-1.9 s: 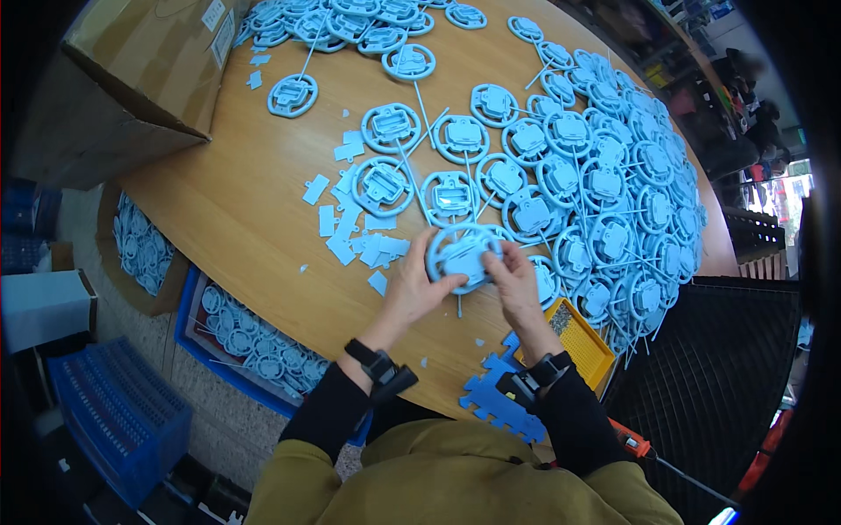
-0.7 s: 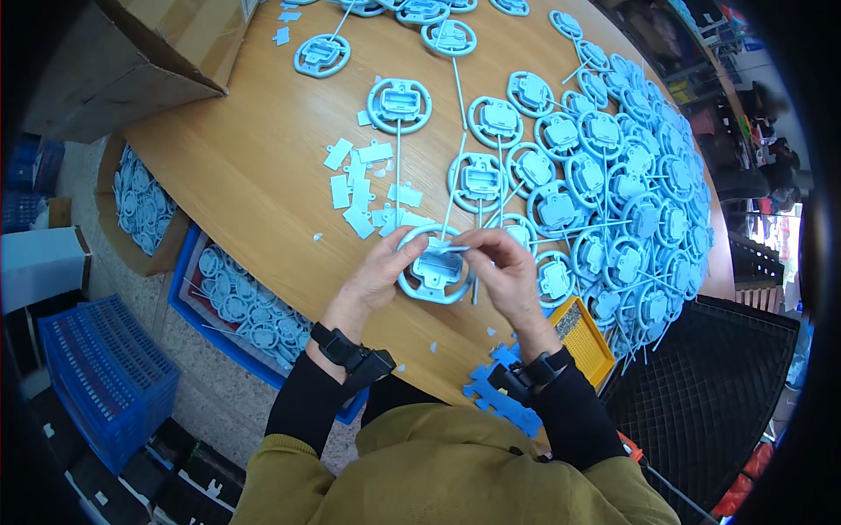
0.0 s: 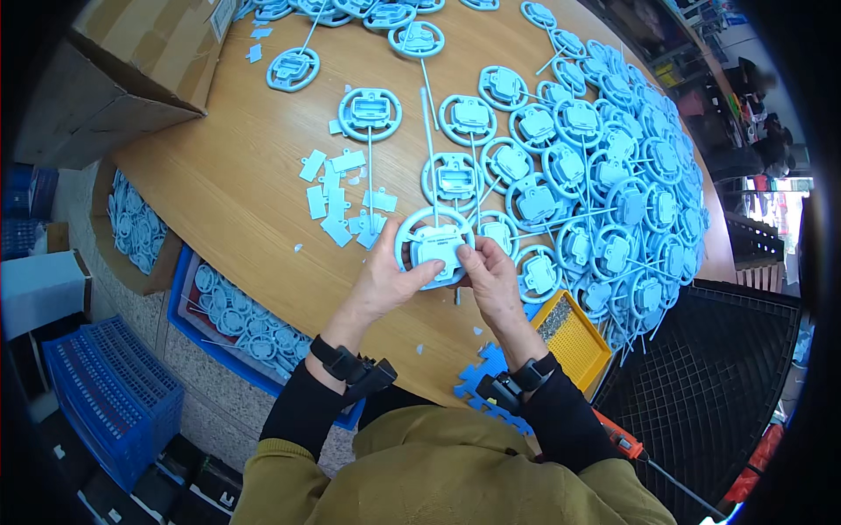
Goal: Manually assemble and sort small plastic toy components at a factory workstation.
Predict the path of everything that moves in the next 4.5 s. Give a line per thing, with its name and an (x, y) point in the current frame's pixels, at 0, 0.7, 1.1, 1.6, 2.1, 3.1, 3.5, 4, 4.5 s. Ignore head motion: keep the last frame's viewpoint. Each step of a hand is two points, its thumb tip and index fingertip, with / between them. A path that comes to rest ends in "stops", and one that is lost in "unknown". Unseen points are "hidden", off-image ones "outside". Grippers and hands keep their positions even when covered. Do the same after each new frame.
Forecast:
blue toy steering wheel: (453, 181) (444, 178) (337, 213) (388, 213) (414, 217) hidden hidden hidden hidden
blue toy steering wheel: (369, 114) (369, 114) (369, 114) (369, 114) (369, 114) (294, 131) (289, 205) (378, 183) (383, 187)
small blue battery cover: hidden hidden (398, 226) (394, 225) (417, 223) hidden hidden hidden hidden
small blue battery cover: hidden hidden hidden hidden hidden (377, 198) (409, 197) stops
left hand: (439, 265)/(423, 223) (450, 190)/(460, 139) (312, 206)/(318, 201) (375, 225)/(373, 207) (411, 228)/(403, 201) (308, 133)/(295, 115) (289, 198)/(286, 193) (381, 197)/(378, 176) (391, 192)/(375, 185)
right hand: (460, 247)/(457, 238) (418, 285)/(412, 261) (407, 236)/(409, 219) (414, 240)/(402, 213) (432, 226)/(429, 219) (393, 208)/(385, 189) (424, 200)/(420, 190) (414, 209)/(413, 185) (421, 197)/(420, 202)

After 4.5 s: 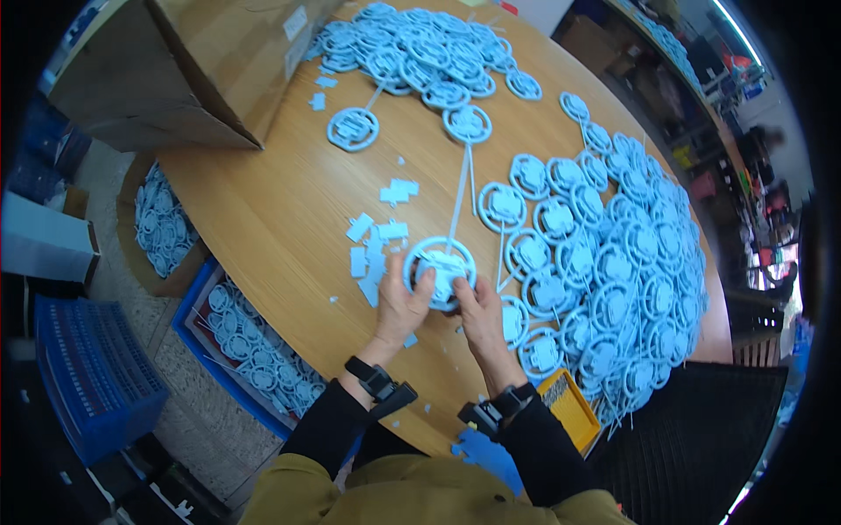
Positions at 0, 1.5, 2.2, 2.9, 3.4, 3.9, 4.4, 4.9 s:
bunch of blue toy steering wheels: (418, 59) (427, 63) (394, 140) (391, 210) stops
blue toy steering wheel: hidden hidden hidden (275, 105) (322, 321) (389, 352) (409, 346) (411, 301)
blue toy steering wheel: hidden (434, 68) (393, 180) (397, 258) stops
small blue battery cover: hidden hidden hidden hidden hidden (424, 318) (455, 328) (510, 367)
left hand: (432, 270)/(417, 259) (359, 59)/(342, 41) (359, 114)/(349, 97) (284, 124)/(270, 108) (318, 344)/(305, 324) (388, 369)/(382, 357) (391, 365)/(424, 335) (421, 300)/(404, 282)
right hand: (456, 277)/(452, 280) (528, 82)/(544, 68) (423, 132)/(429, 111) (478, 254)/(487, 221) (474, 295)/(481, 265) (431, 335)/(430, 315) (464, 335)/(461, 330) (514, 373)/(518, 363)

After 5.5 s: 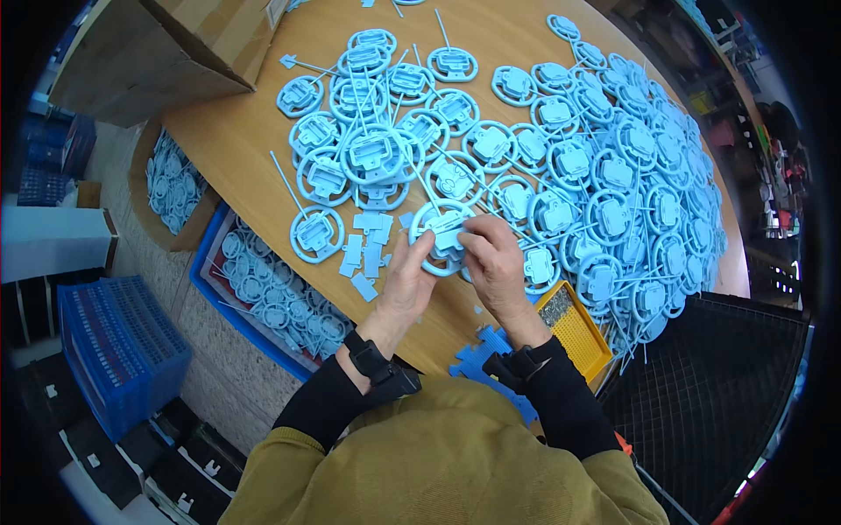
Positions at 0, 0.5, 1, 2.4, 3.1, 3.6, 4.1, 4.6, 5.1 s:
blue toy steering wheel: (443, 236) (451, 249) (610, 203) hidden hidden hidden hidden hidden hidden
blue toy steering wheel: (372, 154) (372, 154) (372, 154) (426, 186) (458, 205) (606, 179) hidden hidden hidden
blue toy steering wheel: (317, 234) (317, 234) (317, 234) (317, 234) (317, 234) (316, 233) (326, 238) (348, 203) (354, 225)
small blue battery cover: (448, 238) (452, 256) hidden hidden hidden hidden hidden hidden hidden
small blue battery cover: hidden hidden hidden (432, 195) (460, 211) hidden hidden hidden hidden
left hand: (425, 233)/(436, 216) (445, 247)/(435, 228) (405, 187)/(362, 169) (419, 189)/(415, 175) (459, 221)/(444, 188) (324, 220)/(290, 200) (326, 239)/(296, 232) (345, 204)/(333, 197) (346, 222)/(341, 214)
right hand: (470, 250)/(464, 238) (468, 243)/(469, 227) (596, 227)/(589, 212) (439, 209)/(442, 185) (476, 205)/(480, 200) (534, 210)/(527, 197) (412, 231)/(423, 216) (435, 228)/(441, 214) (420, 227)/(429, 221)

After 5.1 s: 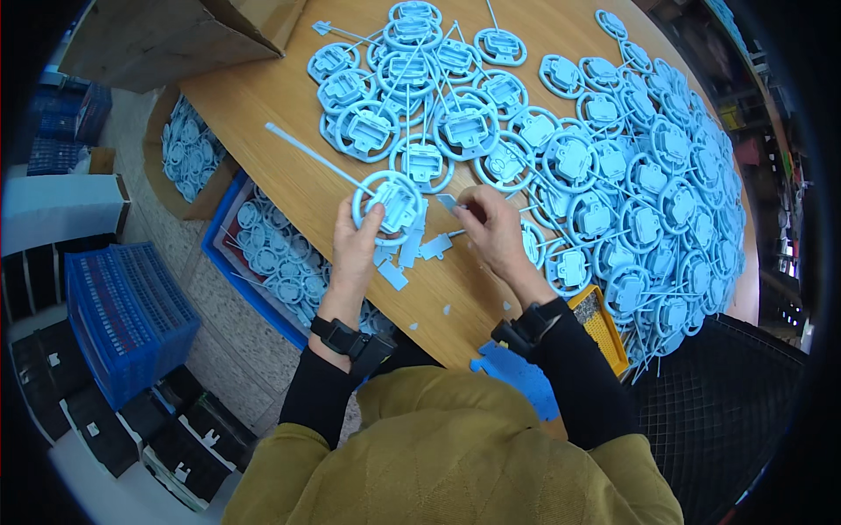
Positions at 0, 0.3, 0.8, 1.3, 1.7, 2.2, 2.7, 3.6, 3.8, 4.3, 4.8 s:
blue toy steering wheel: (388, 207) (425, 204) (444, 210) (467, 216) (630, 179) hidden hidden hidden hidden hidden hidden
blue toy steering wheel: (422, 163) (422, 163) (422, 163) (422, 163) (422, 163) (429, 180) (407, 231) (452, 213) (464, 212) hidden hidden
blue toy steering wheel: (367, 130) (367, 130) (367, 130) (367, 130) (367, 130) (385, 149) (387, 164) (387, 164) (387, 164) (386, 163) (378, 181)
small blue battery cover: (448, 202) (444, 208) (451, 208) (467, 222) hidden hidden hidden hidden hidden hidden hidden
small blue battery cover: (435, 247) (435, 247) (435, 247) (435, 247) (435, 247) (435, 247) (431, 268) (452, 220) (465, 220) hidden hidden
left hand: (379, 203)/(373, 194) (421, 200)/(413, 182) (434, 211)/(432, 193) (471, 230)/(451, 191) (395, 177)/(374, 168) (431, 171)/(416, 161) (399, 243)/(403, 214) (450, 225)/(432, 196) (464, 230)/(443, 196) (377, 160)/(354, 145) (374, 186)/(352, 165)
right hand: (458, 216)/(467, 209) (462, 224)/(462, 215) (466, 233)/(465, 222) (487, 214)/(484, 206) (602, 206)/(593, 190) (451, 250)/(453, 244) (437, 281)/(440, 260) (469, 210)/(467, 200) (481, 213)/(479, 205) (460, 220)/(459, 196) (451, 224)/(456, 212)

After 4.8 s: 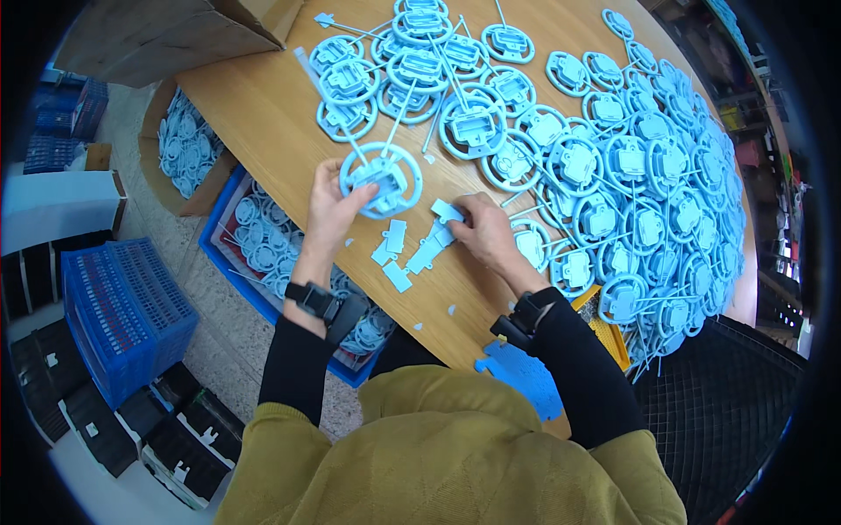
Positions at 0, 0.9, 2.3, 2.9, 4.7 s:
blue toy steering wheel: (381, 180) (453, 216) hidden hidden hidden
blue toy steering wheel: (472, 122) (472, 122) (485, 166) (506, 196) (569, 173)
small blue battery cover: hidden hidden (493, 185) (500, 202) hidden
left hand: (377, 185)/(353, 163) (451, 224)/(440, 195) (486, 177)/(472, 154) (501, 212)/(495, 174) (504, 178)/(489, 134)
right hand: (454, 223)/(459, 211) (469, 220)/(466, 214) (498, 192)/(500, 193) (516, 205)/(516, 193) (584, 197)/(577, 186)

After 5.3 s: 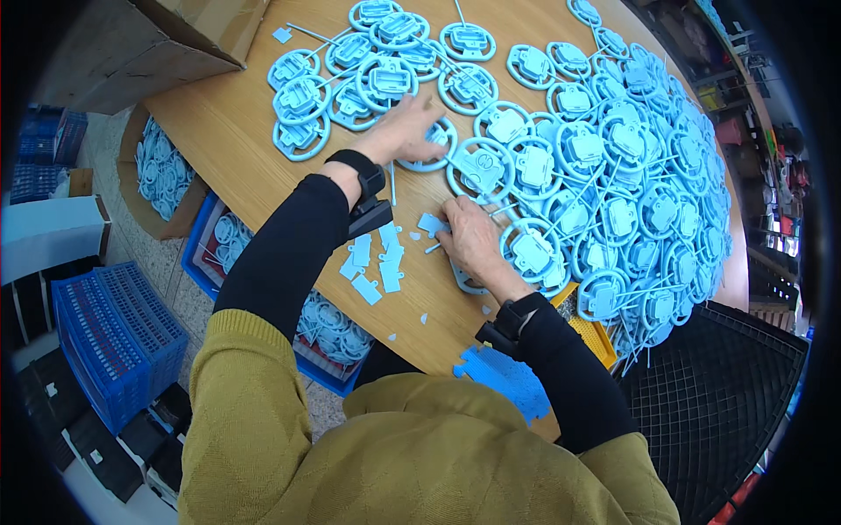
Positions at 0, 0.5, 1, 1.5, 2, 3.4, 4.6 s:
blue toy steering wheel: (428, 140) (397, 154) (452, 179) (460, 194) (475, 205) hidden hidden
blue toy steering wheel: (480, 169) (480, 169) (480, 169) (480, 169) (480, 169) (384, 167) (400, 207)
small blue battery cover: (432, 224) (492, 215) (471, 190) (464, 200) (475, 210) hidden hidden
small blue battery cover: hidden hidden hidden hidden hidden (417, 235) (416, 207)
left hand: (437, 148)/(443, 111) (406, 159)/(399, 139) (448, 191)/(437, 167) (458, 202)/(449, 176) (476, 219)/(466, 186) (382, 161)/(400, 158) (408, 201)/(416, 184)
right hand: (444, 231)/(449, 220) (483, 225)/(495, 229) (479, 192)/(483, 188) (485, 193)/(488, 181) (499, 203)/(499, 197) (423, 246)/(423, 226) (437, 199)/(437, 188)

